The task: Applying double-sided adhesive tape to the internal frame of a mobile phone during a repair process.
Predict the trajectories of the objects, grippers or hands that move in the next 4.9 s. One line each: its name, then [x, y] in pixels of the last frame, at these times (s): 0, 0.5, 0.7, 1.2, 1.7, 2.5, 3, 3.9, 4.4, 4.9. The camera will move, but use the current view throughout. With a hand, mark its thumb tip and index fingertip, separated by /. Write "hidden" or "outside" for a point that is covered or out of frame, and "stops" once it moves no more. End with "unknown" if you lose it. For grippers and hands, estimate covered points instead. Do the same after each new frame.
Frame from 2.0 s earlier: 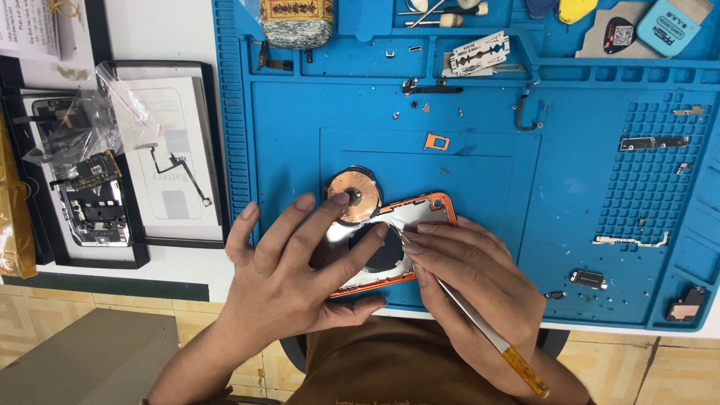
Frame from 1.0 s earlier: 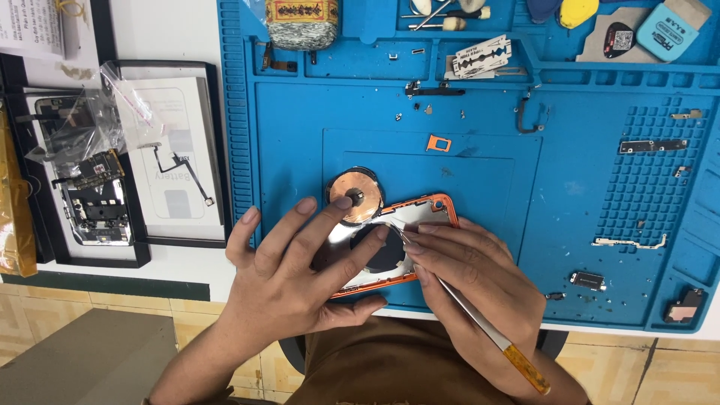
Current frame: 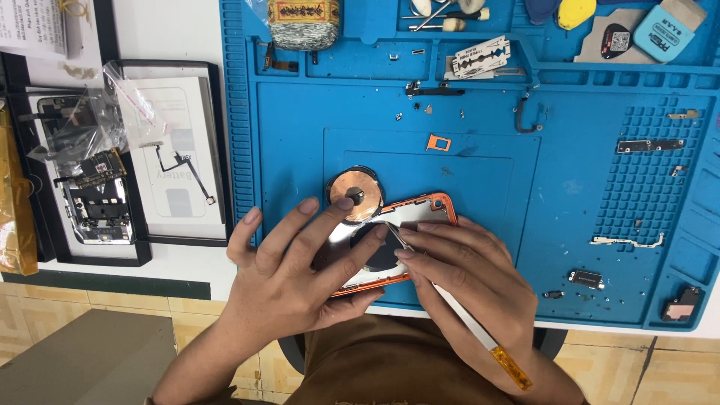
metal scalpel with amber-taped handle: [460, 307] [460, 308] [467, 329] [440, 356] [430, 235] [440, 227] stops
left hand: [389, 295]/[380, 229] [386, 305]/[375, 238] [373, 305]/[346, 274] [297, 313]/[322, 298] [323, 265]/[322, 263] [316, 244]/[326, 239] [313, 249]/[328, 241] [318, 249]/[325, 241] stops
right hand: [406, 268]/[397, 252] [406, 271]/[399, 258] [404, 292]/[399, 290] [373, 327]/[369, 308] [364, 237]/[370, 226] [375, 230]/[380, 215] stops

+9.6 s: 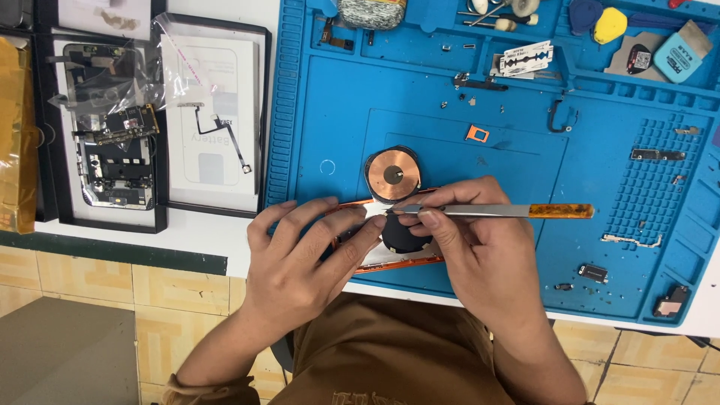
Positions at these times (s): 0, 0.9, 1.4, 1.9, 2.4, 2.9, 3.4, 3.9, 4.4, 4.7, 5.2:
metal scalpel with amber-taped handle: [491, 210] [491, 211] [491, 211] [491, 211] [494, 213] [495, 213] [492, 213] [491, 215] [485, 242] [473, 263] [466, 271]
left hand: [371, 234]/[379, 225] [373, 231]/[381, 224] [373, 232]/[381, 225] [372, 232]/[381, 225] [377, 230]/[382, 223] [373, 230]/[382, 223] [371, 230]/[380, 223] [375, 229]/[380, 223] [342, 261]/[350, 259] [336, 273]/[340, 272] [398, 284]/[394, 276]
right hand: [427, 209]/[426, 201] [427, 211]/[428, 203] [427, 211]/[430, 200] [428, 213]/[431, 202] [429, 213]/[432, 201] [431, 212]/[433, 202] [429, 214]/[431, 202] [428, 216]/[429, 204] [419, 233]/[421, 223] [406, 253]/[409, 236] [438, 271]/[419, 255]

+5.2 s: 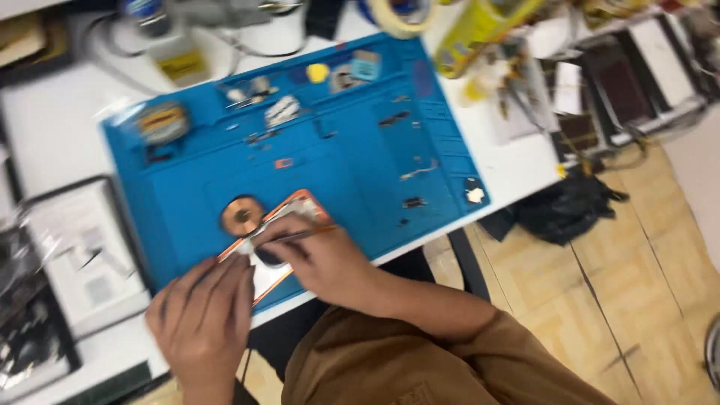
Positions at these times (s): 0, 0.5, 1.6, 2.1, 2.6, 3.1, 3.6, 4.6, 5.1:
metal scalpel with amber-taped handle: [292, 236] [296, 236] [344, 261] [350, 282] [329, 260] [323, 262] stops
left hand: [248, 268]/[241, 264] [250, 261]/[246, 261] [233, 284]/[231, 281] [243, 265]/[239, 269] [258, 276]/[256, 269] [264, 282]/[257, 277] stops
right hand: [268, 244]/[256, 243] [274, 241]/[261, 244] [304, 272]/[300, 268] [303, 282]/[303, 271] [281, 261]/[280, 253] stops

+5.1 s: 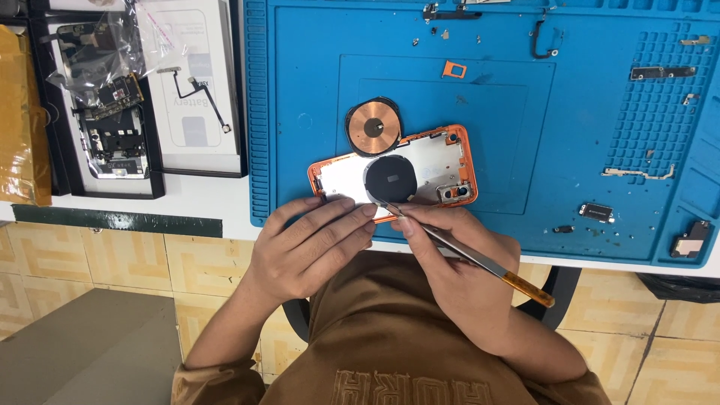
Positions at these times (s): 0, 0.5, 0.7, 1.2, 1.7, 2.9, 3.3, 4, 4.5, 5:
metal scalpel with amber-taped handle: [465, 251] [493, 252] [495, 251] [486, 255] [468, 256] [466, 255] [464, 256] [467, 256] [487, 337] outside
left hand: [371, 231]/[372, 228] [378, 233]/[372, 232] [379, 230]/[366, 238] [375, 235]/[369, 241] [363, 239]/[363, 234] [363, 237]/[360, 234] [362, 239]/[361, 236] [359, 239]/[360, 234] [365, 337]/[373, 332] [207, 280]/[198, 272]
right hand: [403, 224]/[409, 209] [429, 219]/[428, 209] [432, 219]/[431, 210] [421, 224]/[424, 214] [407, 223]/[410, 213] [405, 222]/[407, 207] [400, 228]/[406, 212] [403, 229]/[395, 216] [408, 328]/[392, 311] [411, 390]/[403, 366]

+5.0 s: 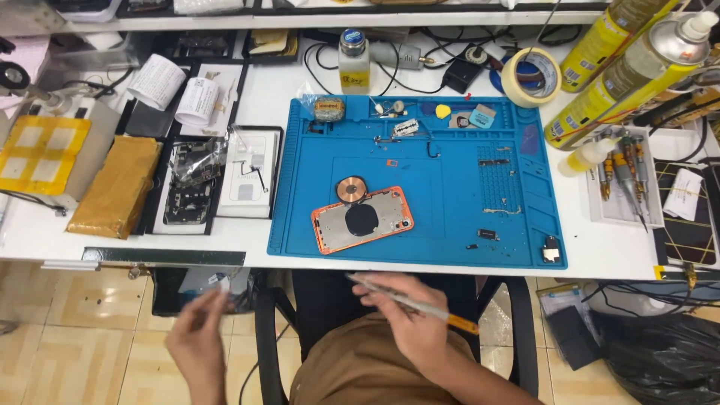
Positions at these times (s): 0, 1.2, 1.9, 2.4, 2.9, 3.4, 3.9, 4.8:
metal scalpel with amber-taped handle: [413, 304] [421, 172] [425, 183] stops
left hand: [221, 298]/[216, 290] [368, 222]/[367, 215] [373, 214]/[373, 207] stops
right hand: [371, 291]/[366, 275] [387, 194]/[391, 185] stops

